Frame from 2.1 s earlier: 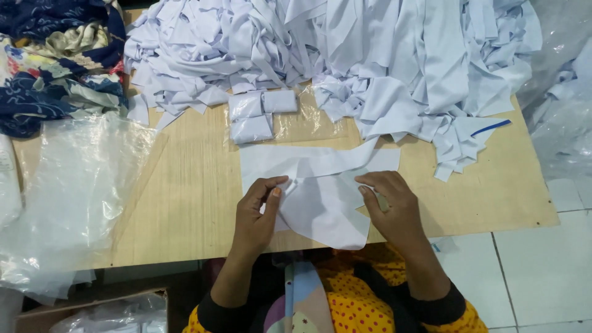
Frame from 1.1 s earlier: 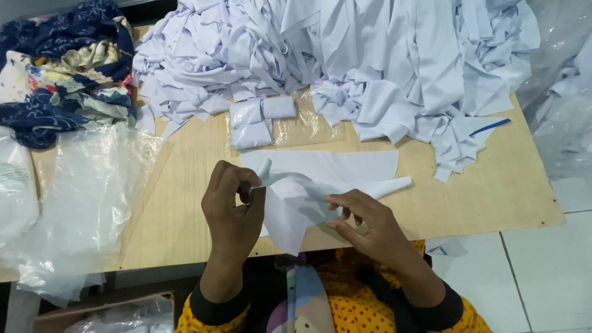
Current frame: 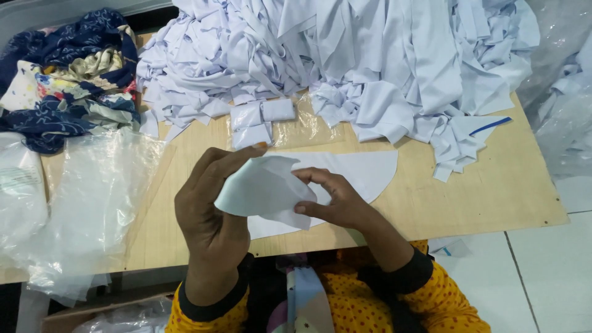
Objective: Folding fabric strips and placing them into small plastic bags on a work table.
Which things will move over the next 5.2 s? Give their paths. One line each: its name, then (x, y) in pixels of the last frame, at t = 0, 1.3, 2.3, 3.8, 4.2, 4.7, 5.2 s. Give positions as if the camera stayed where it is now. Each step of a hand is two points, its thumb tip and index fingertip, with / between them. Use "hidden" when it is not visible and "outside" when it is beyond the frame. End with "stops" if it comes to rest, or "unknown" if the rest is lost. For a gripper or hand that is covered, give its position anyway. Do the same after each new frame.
white fabric pieces: (282, 190) (315, 192) (305, 188) (307, 192) (298, 191) (305, 187) (306, 192)
left hand: (236, 185)/(258, 151) (253, 195)/(242, 177) (235, 194)/(227, 175) (238, 198)/(238, 174) (241, 195)/(231, 174) (247, 196)/(241, 168) (244, 204)/(243, 168)
right hand: (297, 208)/(290, 177) (404, 187)/(405, 187) (357, 158)/(360, 163) (381, 174)/(378, 165) (341, 175)/(343, 173) (381, 166)/(379, 157) (397, 161)/(399, 147)

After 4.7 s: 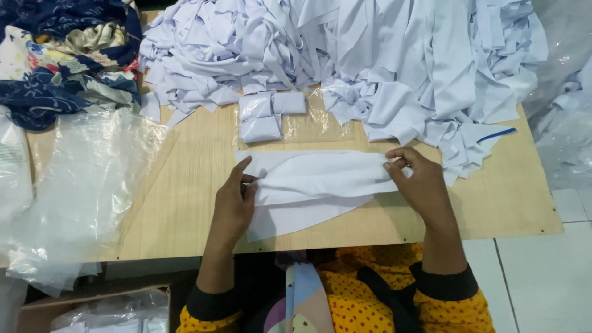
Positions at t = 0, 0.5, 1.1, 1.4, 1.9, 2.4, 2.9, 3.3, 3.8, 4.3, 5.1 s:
left hand: (252, 188)/(247, 159) (249, 196)/(251, 160) (256, 195)/(244, 166) (255, 196)/(244, 169) (249, 193)/(244, 172) (244, 193)/(243, 171) (251, 194)/(245, 172) (252, 196)/(245, 173) (251, 194)/(238, 180) (248, 193)/(238, 177) (250, 198)/(251, 190)
right hand: (390, 167)/(387, 157) (407, 163)/(410, 149) (408, 187)/(390, 181) (408, 190)/(390, 178) (406, 183)/(402, 174) (383, 167)/(385, 160) (387, 171)/(396, 153) (384, 170)/(393, 154) (404, 166)/(405, 161) (382, 167)/(386, 154) (372, 175)/(371, 175)

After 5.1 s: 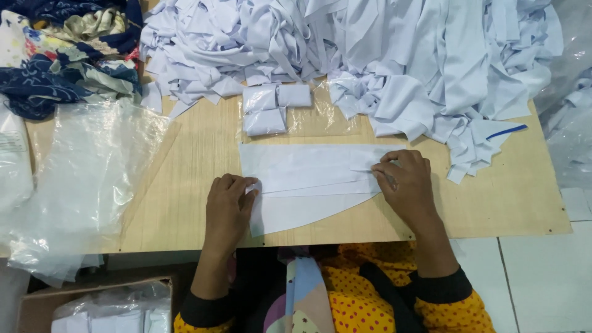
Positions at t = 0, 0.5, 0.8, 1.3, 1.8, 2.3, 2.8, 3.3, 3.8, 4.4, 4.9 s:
left hand: (253, 192)/(254, 183) (247, 160)/(249, 146) (243, 181)/(247, 179) (264, 231)/(262, 207) (257, 193)/(258, 194) (251, 172)/(247, 173) (245, 185)/(237, 171) (249, 196)/(255, 188) (249, 193)/(252, 190) (244, 181)/(247, 176) (312, 198)/(318, 178)
right hand: (377, 171)/(376, 170) (371, 154)/(369, 147) (381, 170)/(377, 166) (378, 185)/(377, 178) (362, 188)/(365, 184) (358, 168)/(363, 165) (354, 175)/(356, 166) (349, 184)/(348, 178) (347, 186)/(349, 179) (347, 166)/(352, 165) (342, 165)/(353, 163)

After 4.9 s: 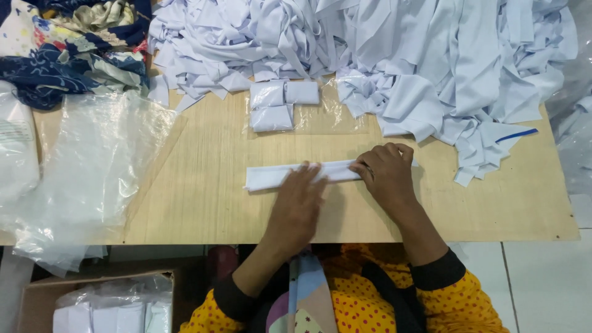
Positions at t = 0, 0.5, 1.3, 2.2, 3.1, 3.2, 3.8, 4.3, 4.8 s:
white fabric pieces: (319, 173) (323, 172) (325, 171) (320, 163) (297, 157) (308, 162) (320, 166) (331, 178) (335, 173)
left hand: (320, 197)/(327, 177) (353, 212)/(342, 177) (351, 206)/(339, 175) (359, 205)/(349, 178) (332, 189)/(332, 175) (304, 170)/(305, 160) (295, 177)/(298, 171) (314, 189)/(327, 186) (321, 183)/(328, 182)
right hand: (350, 165)/(361, 163) (397, 164)/(394, 162) (387, 164)/(393, 164) (354, 158)/(355, 146) (316, 144)/(297, 140) (318, 146)/(298, 141) (349, 168)/(342, 164) (347, 155)/(343, 152) (335, 211)/(324, 204)

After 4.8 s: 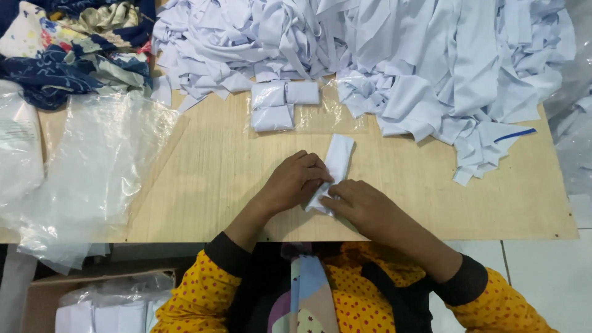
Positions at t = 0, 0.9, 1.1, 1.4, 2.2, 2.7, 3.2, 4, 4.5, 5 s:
white fabric pieces: (334, 171) (337, 160) (340, 155) (341, 154) (336, 116) (328, 121) (328, 106) (328, 114) (332, 119) (392, 101)
small clear plastic bag of folded fabric: (304, 105) (304, 105) (304, 105) (304, 105) (304, 105) (304, 105) (304, 105) (304, 105) (304, 105) (295, 97)
left hand: (320, 181)/(327, 180) (325, 185)/(330, 168) (329, 158)/(326, 157) (333, 152)/(325, 151) (310, 100)/(328, 98) (319, 115)/(334, 118) (324, 110)/(323, 103) (328, 115)/(328, 104) (334, 125)/(334, 101) (340, 125)/(341, 117)
right hand: (335, 209)/(323, 202) (342, 169)/(337, 168) (347, 142)/(344, 146) (341, 152)/(342, 135) (346, 114)/(349, 100) (335, 119)/(341, 109) (357, 89)/(352, 82) (336, 112)/(339, 84) (341, 120)/(338, 107) (402, 94)/(401, 86)

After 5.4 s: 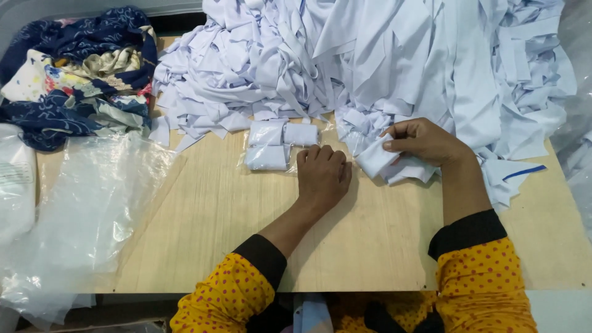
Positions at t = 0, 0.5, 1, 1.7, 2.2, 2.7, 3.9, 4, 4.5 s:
white fabric pieces: (377, 155) (366, 143) (334, 149) (337, 150) (340, 149) (329, 156) (328, 162) (326, 162) (310, 163)
left hand: (347, 164)/(340, 163) (349, 161)/(346, 160) (362, 195)/(347, 154) (367, 196)/(339, 161) (367, 189)/(348, 162) (369, 194)/(348, 165) (365, 195)/(355, 169) stops
right hand: (380, 149)/(379, 146) (375, 138)/(373, 135) (342, 149)/(345, 142) (344, 148)/(347, 140) (352, 148)/(352, 140) (344, 152)/(346, 140) (350, 156)/(343, 146) (349, 158)/(343, 148) (339, 163)/(335, 169)

